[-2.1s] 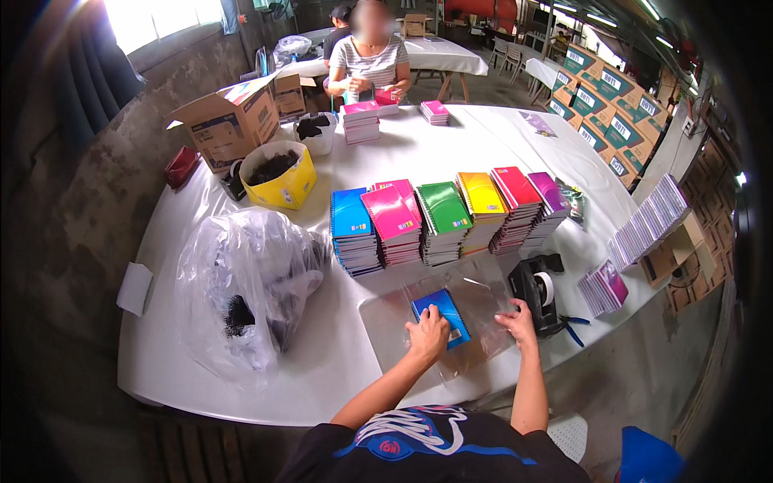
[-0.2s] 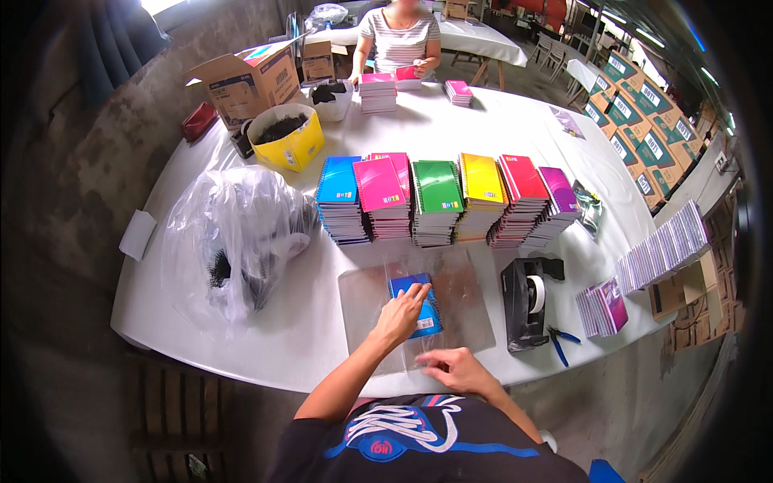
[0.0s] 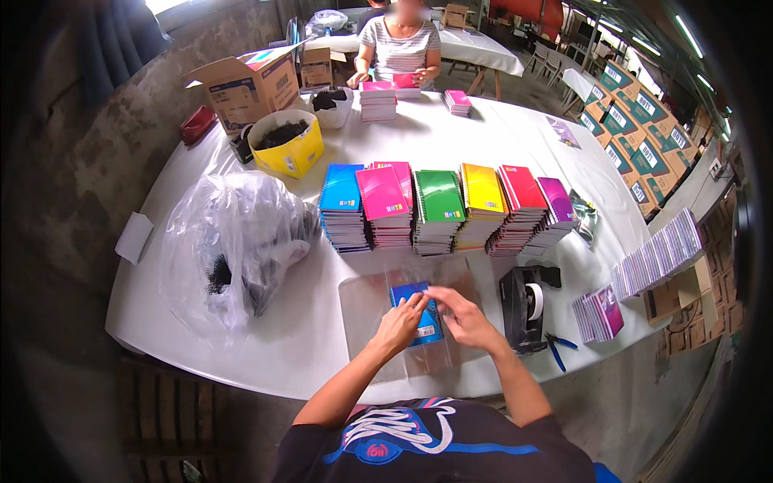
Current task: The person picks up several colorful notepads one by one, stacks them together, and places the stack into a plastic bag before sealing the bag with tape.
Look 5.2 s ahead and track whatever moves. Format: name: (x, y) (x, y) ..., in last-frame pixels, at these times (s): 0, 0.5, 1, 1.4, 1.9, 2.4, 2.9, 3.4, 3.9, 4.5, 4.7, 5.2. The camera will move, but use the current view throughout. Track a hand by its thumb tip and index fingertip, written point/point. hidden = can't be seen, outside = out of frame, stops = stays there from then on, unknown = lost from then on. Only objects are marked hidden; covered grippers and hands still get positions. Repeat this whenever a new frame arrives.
clear plastic wrap: (425, 325) (418, 327) (420, 326) (421, 325) (423, 327) (418, 326) (420, 324) (419, 324) (421, 325) (422, 325) (417, 307) (423, 323)
left hand: (412, 321)/(429, 292) (415, 336)/(411, 303) (429, 342)/(417, 298) (432, 344)/(416, 298) (420, 313)/(415, 299) (418, 322)/(411, 296) (420, 320)/(415, 294) (418, 321)/(412, 294) (418, 320)/(410, 286) (421, 321)/(374, 286) (430, 349)/(367, 304) (433, 360)/(380, 306)
right hand: (441, 320)/(428, 296) (431, 316)/(425, 308) (429, 315)/(424, 310) (421, 323)/(405, 309) (418, 316)/(390, 276) (499, 333)/(502, 317) (537, 331)/(534, 342) (543, 360)/(541, 362) (422, 311)/(432, 261) (420, 312)/(436, 290) (422, 332)/(441, 287) (413, 350)/(440, 296)

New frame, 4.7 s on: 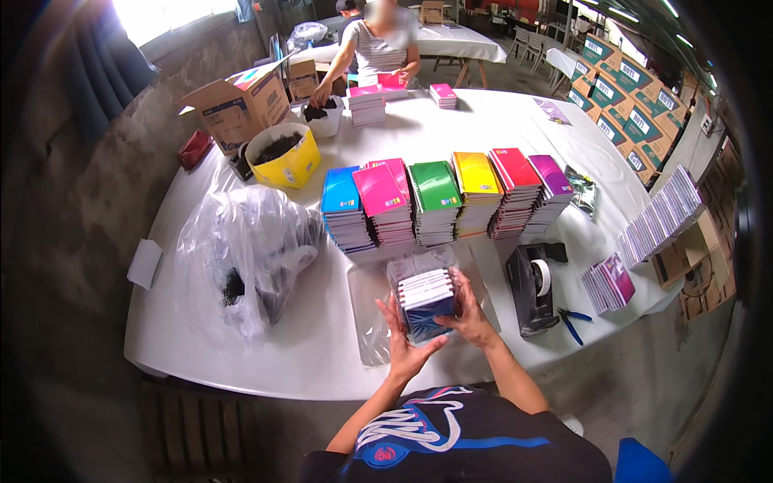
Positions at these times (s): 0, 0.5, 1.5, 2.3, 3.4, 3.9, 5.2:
clear plastic wrap: (426, 297) (434, 313) (430, 316) (427, 302) (432, 314) stops
left hand: (444, 337)/(377, 300) (448, 348)/(390, 301) (414, 353)/(440, 324) (418, 278)/(424, 253) (413, 350)/(429, 304) (400, 349)/(428, 305) (434, 318)/(427, 301)
right hand: (434, 321)/(448, 275) (428, 340)/(448, 284) (447, 332)/(437, 314) (446, 326)/(434, 312) (550, 305)/(558, 294) (556, 330)/(552, 331) (444, 321)/(442, 312)

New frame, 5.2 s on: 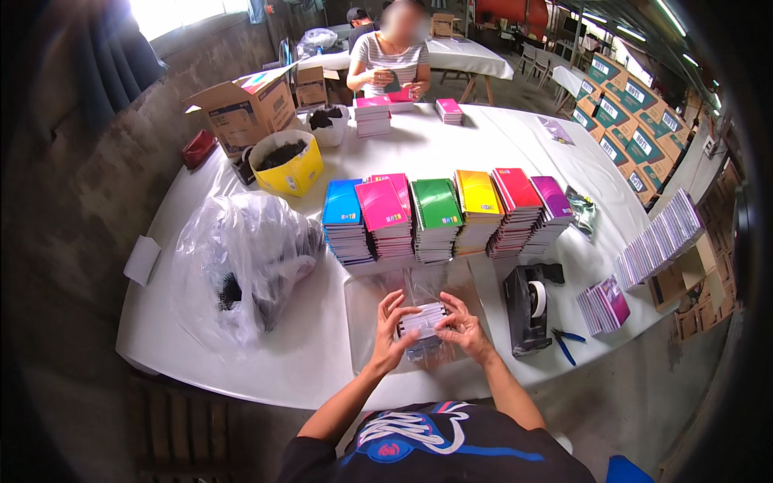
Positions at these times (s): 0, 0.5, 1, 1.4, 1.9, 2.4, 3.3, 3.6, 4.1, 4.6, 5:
stack of spiral notepads: (423, 328) (431, 323) (427, 330) (429, 327) (430, 326) (422, 323) (436, 327) (436, 323) (438, 333) (427, 327) (429, 328)
left hand: (430, 334)/(424, 317) (432, 327)/(424, 320) (425, 314)/(423, 306) (431, 330)/(417, 282) (421, 342)/(435, 330) (417, 342)/(430, 328) (427, 352)/(433, 330) (445, 335)/(450, 291) (424, 358)/(413, 318) (430, 354)/(419, 326) (416, 374)/(401, 331)
right hand: (439, 338)/(438, 328) (441, 332)/(442, 301) (433, 320)/(429, 308) (436, 318)/(434, 310) (552, 323)/(554, 325) (560, 350)/(552, 356) (435, 335)/(431, 356) (416, 362)/(418, 367) (438, 359)/(450, 310) (455, 348)/(456, 320) (445, 362)/(451, 326)

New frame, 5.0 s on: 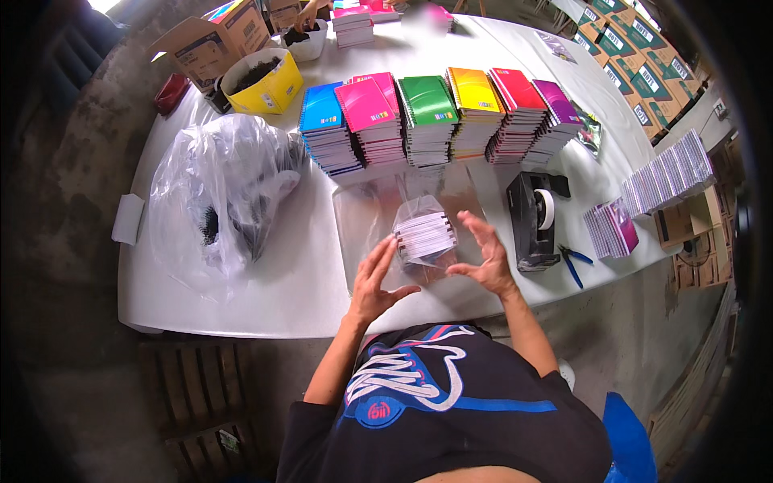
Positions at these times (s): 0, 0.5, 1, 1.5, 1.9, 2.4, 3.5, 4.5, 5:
left hand: (415, 290)/(394, 242) (410, 282)/(420, 237) (404, 276)/(428, 230) (403, 278)/(427, 232) (405, 276)/(430, 231) (393, 281)/(429, 231) (382, 282)/(434, 234) (411, 344)/(399, 338) (378, 358)/(373, 353)
right hand: (446, 276)/(450, 235) (450, 275)/(423, 250) (458, 223)/(442, 207) (434, 194)/(426, 172) (422, 176)/(416, 176) (553, 251)/(556, 253) (426, 224)/(430, 163) (521, 243)/(503, 187) (447, 250)/(427, 228)

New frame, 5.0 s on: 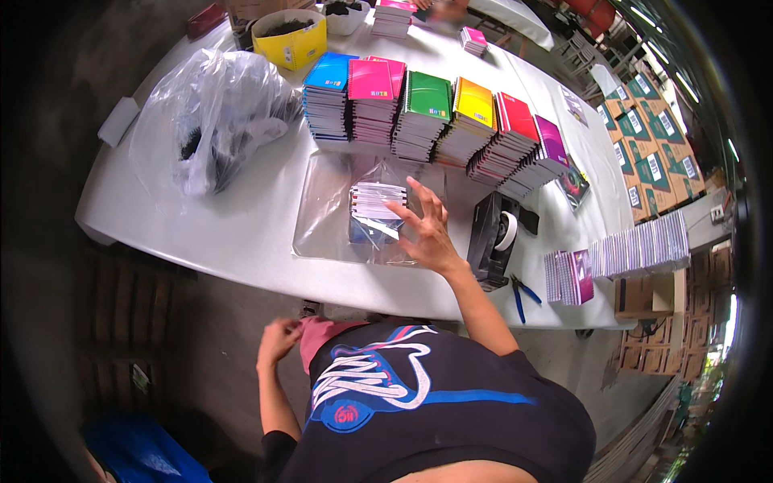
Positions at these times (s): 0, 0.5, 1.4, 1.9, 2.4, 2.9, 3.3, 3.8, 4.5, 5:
left hand: (301, 331)/(298, 325) (380, 225)/(381, 200) (378, 216)/(380, 190) (383, 200)/(379, 198) (380, 218)/(391, 188) (368, 232)/(386, 221) (375, 238)/(393, 222) (377, 237)/(392, 211) (369, 241)/(387, 218) (378, 240)/(399, 197)
right hand: (398, 237)/(384, 207) (399, 222)/(412, 183) (387, 211)/(401, 170) (390, 200)/(392, 197) (396, 205)/(396, 203) (513, 265)/(520, 268) (507, 269)/(500, 277) (497, 318)/(498, 321) (386, 223)/(373, 245) (407, 263)/(396, 272)

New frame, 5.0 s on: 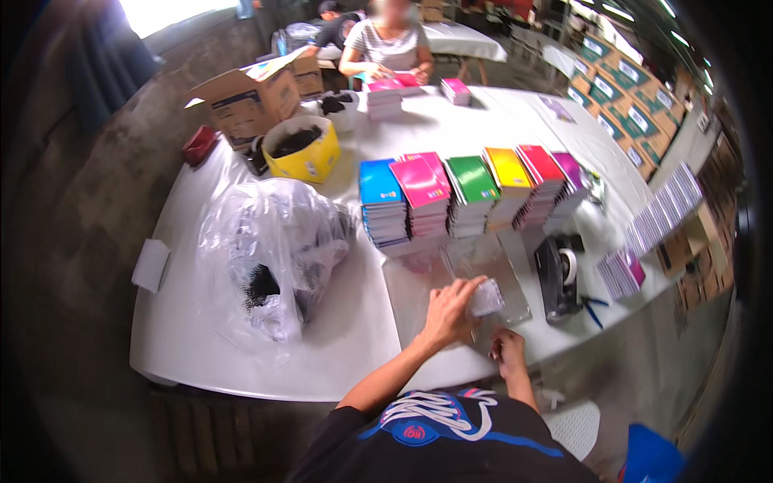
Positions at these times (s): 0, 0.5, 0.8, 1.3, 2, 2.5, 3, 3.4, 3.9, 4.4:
stack of spiral notepads: (482, 301) (548, 320) (635, 290) (630, 262) (637, 259) stops
clear plastic wrap: (482, 301) (548, 320) (635, 290) (630, 262) (637, 259) stops
black tape dispenser: (558, 277) (558, 277) (558, 277) (558, 277) (556, 277) (557, 282) (546, 299) (541, 288) stops
left hand: (478, 321)/(485, 281) (510, 336)/(506, 286) (449, 320)/(419, 297) (448, 337)/(419, 310) (466, 301)/(450, 277) (454, 270)/(436, 243) (462, 267)/(436, 247) (294, 351)/(293, 268) (208, 428)/(298, 401) (155, 364)/(197, 350)
right hand: (500, 327)/(491, 337) (582, 334)/(576, 309) (658, 301)/(652, 286) (648, 267)/(646, 255) (556, 325)/(574, 303) (559, 316)/(572, 307) (534, 335)/(552, 326) (472, 247)/(465, 205) (430, 204)/(429, 186) (394, 222)/(387, 193)

